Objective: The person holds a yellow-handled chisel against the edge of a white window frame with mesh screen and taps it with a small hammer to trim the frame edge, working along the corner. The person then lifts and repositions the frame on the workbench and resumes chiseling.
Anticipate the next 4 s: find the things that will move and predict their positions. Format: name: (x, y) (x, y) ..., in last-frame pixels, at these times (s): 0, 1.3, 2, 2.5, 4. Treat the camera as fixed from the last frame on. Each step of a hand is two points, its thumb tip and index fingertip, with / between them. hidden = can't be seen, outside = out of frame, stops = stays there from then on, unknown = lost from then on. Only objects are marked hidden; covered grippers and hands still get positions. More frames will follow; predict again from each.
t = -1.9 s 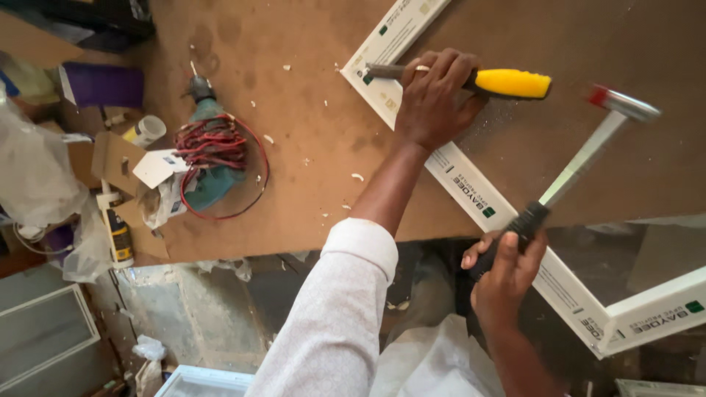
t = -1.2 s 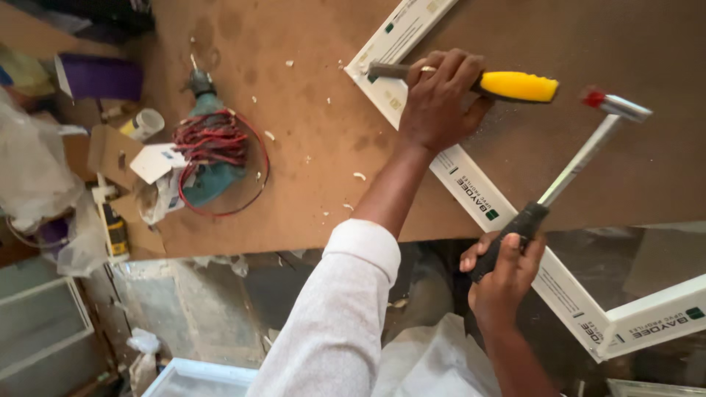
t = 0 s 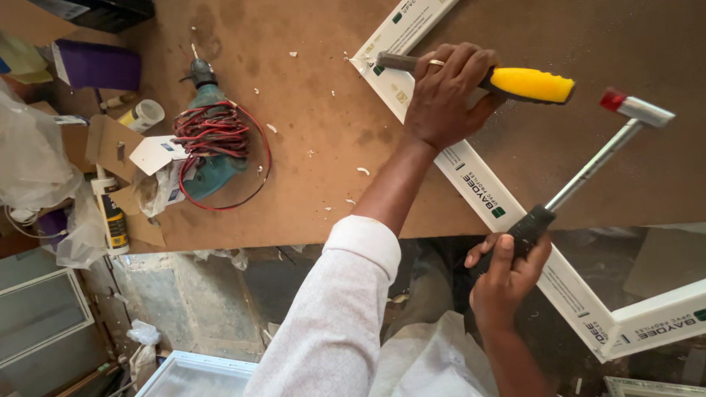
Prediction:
yellow-handled chisel: (477, 75) (473, 70) (473, 74) (468, 73) (455, 67)
small hammer with red tip and black grip: (568, 190) (562, 180) (600, 192) (566, 191) (538, 177)
left hand: (502, 96)/(493, 57) (495, 91)/(486, 56) (498, 93)/(490, 55) (492, 93)/(487, 59) (475, 84)/(473, 56)
right hand: (507, 236)/(525, 220) (521, 225)/(542, 204) (531, 234)/(551, 215) (511, 238)/(536, 217) (506, 222)/(513, 203)

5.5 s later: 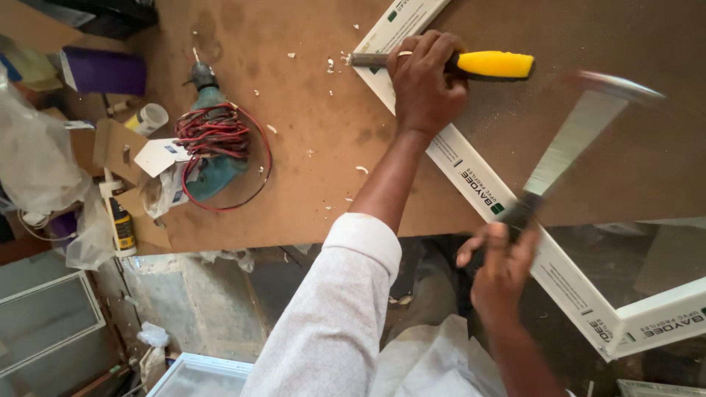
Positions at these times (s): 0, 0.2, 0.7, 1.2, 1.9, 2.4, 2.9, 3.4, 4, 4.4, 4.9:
yellow-handled chisel: (443, 63) (443, 62) (439, 61) (476, 69) (484, 67) (481, 71) (483, 71) (482, 73) (485, 73) (484, 73) (475, 72)
small hammer with red tip and black grip: (543, 179) (586, 191) (530, 204) (599, 300) (604, 330) (608, 244) (627, 227) (566, 192) (581, 195) (585, 204) (573, 194)
left hand: (449, 74)/(458, 52) (452, 75)/(459, 51) (450, 72)/(459, 46) (493, 77)/(512, 54) (511, 76)/(517, 36) (508, 77)/(516, 42) (513, 84)/(518, 42) (515, 84)/(519, 46) (514, 86)/(519, 48) (514, 82)/(516, 49) (504, 76)/(507, 47)
right hand: (495, 226)/(506, 206) (505, 227)/(524, 206) (500, 249)/(512, 227) (553, 343)/(579, 320) (544, 362)/(570, 357) (563, 284)/(573, 271) (582, 262)/(588, 250) (518, 230)/(543, 219) (529, 235)/(559, 229) (534, 238)/(554, 234) (536, 230)/(554, 230)

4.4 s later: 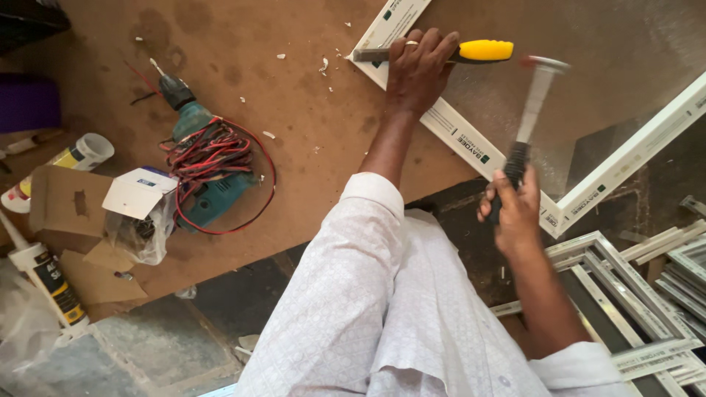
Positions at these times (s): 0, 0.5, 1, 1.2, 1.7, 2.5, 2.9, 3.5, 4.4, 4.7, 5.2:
yellow-handled chisel: (434, 53) (431, 54) (428, 55) (428, 56) (428, 56) (425, 54) (423, 52) (375, 155) (374, 175) stops
small hammer with red tip and black grip: (522, 141) (518, 137) (514, 138) (512, 136) (514, 135) (553, 161) (515, 164) (516, 233) (493, 210) (483, 211) (402, 141)
left hand: (455, 58)/(457, 31) (448, 54)/(452, 31) (438, 59)/(447, 35) (436, 62)/(442, 43) (439, 66)/(440, 47) (438, 55)/(442, 33) (432, 50)/(437, 30) (365, 143)/(375, 114) (339, 48)/(325, 30) (312, 15)/outside (411, 123)/(404, 120)
right hand: (495, 174)/(504, 167) (497, 168)/(505, 164) (491, 165)/(497, 163) (489, 163)/(496, 163) (490, 163)/(496, 161) (522, 179)/(526, 174) (488, 185)/(492, 176) (491, 258)/(498, 242) (473, 238)/(484, 214) (470, 237)/(481, 213) (453, 235)/(468, 198)

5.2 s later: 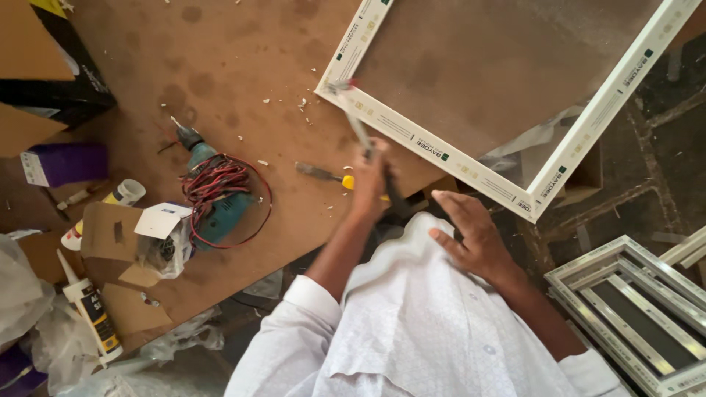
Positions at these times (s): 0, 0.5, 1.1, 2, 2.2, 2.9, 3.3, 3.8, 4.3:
small hammer with red tip and black grip: (367, 149) (302, 124) (325, 133) stops
white window frame with mesh screen: (507, 50) (517, 18) outside outside outside outside (586, 26) (577, 30) outside
left hand: (385, 142)/(382, 142) (333, 149)/(320, 128) (512, 200)/(540, 177) outside outside (445, 234)/(386, 203) (387, 244)/(368, 220) (319, 127)/(323, 120) (372, 52)/(356, 36)
right hand: (435, 231)/(441, 194) (543, 187)/(567, 185) (561, 183)/(533, 184) (677, 105)/(606, 125) (572, 114)/(536, 135) (581, 123)/(539, 121) (605, 157)/(567, 167) (558, 218)/(549, 214) (483, 176)/(476, 171)

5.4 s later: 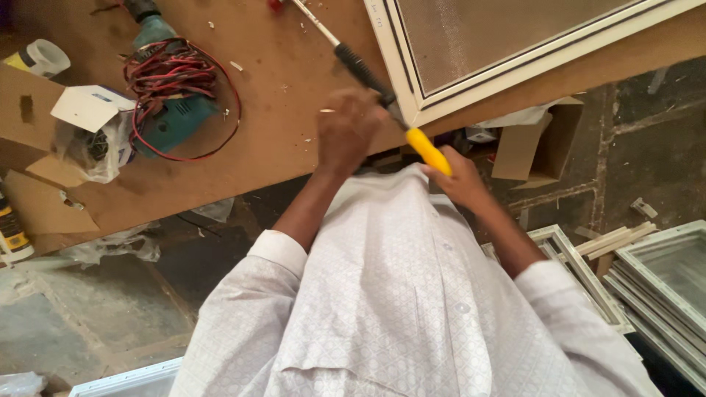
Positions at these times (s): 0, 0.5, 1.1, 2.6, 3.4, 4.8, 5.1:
yellow-handled chisel: (409, 131) (420, 125) (333, 187) (400, 128) (398, 137) (315, 74) (326, 136)
small hammer with red tip and black grip: (335, 44) (335, 44) (351, 45) outside (695, 76) outside outside
white window frame with mesh screen: (529, 22) (529, 22) (529, 22) outside outside outside outside
left hand: (382, 113)/(372, 97) (384, 129)/(375, 96) (352, 157)/(351, 157) (394, 102)/(378, 103) (391, 120)/(375, 107) (309, 47)/(288, 31) (319, 114)/(298, 104)
right hand: (422, 169)/(434, 158) (436, 165)/(435, 171) (386, 46)/(365, 19) outside (687, 28)/(690, 16) (610, 84)/(605, 72) (644, 79)/(644, 66)

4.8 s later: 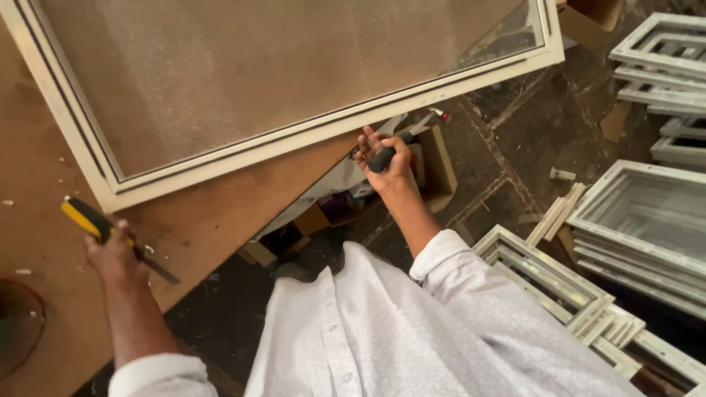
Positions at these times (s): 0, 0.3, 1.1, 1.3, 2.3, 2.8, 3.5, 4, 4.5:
yellow-handled chisel: (119, 239) (151, 286) (255, 306) (264, 311) (264, 284) (215, 177) (190, 142) (194, 137) (161, 148)
small hammer with red tip and black grip: (407, 137) (446, 125) (461, 88) (482, 88) (453, 123) (438, 141) (389, 178) (312, 125) (310, 124)
white window frame with mesh screen: (287, 55) (298, 42) (345, 12) (307, 36) (255, 65) stops
left hand: (126, 211)/(101, 208) (164, 259)/(140, 260) (274, 294)/(254, 282) (281, 295)/(261, 281) (281, 272)/(263, 257) (234, 160)/(213, 141) (205, 135)/(178, 119) (200, 129)/(179, 115) (175, 142)/(149, 125)
right hand: (383, 130)/(375, 123) (416, 112)/(411, 102) (476, 52)/(464, 55) (481, 57)/(464, 56) (447, 54)/(444, 62) (424, 150)/(433, 143) (378, 203)/(390, 191) (310, 161)/(316, 147) (310, 154)/(311, 141)

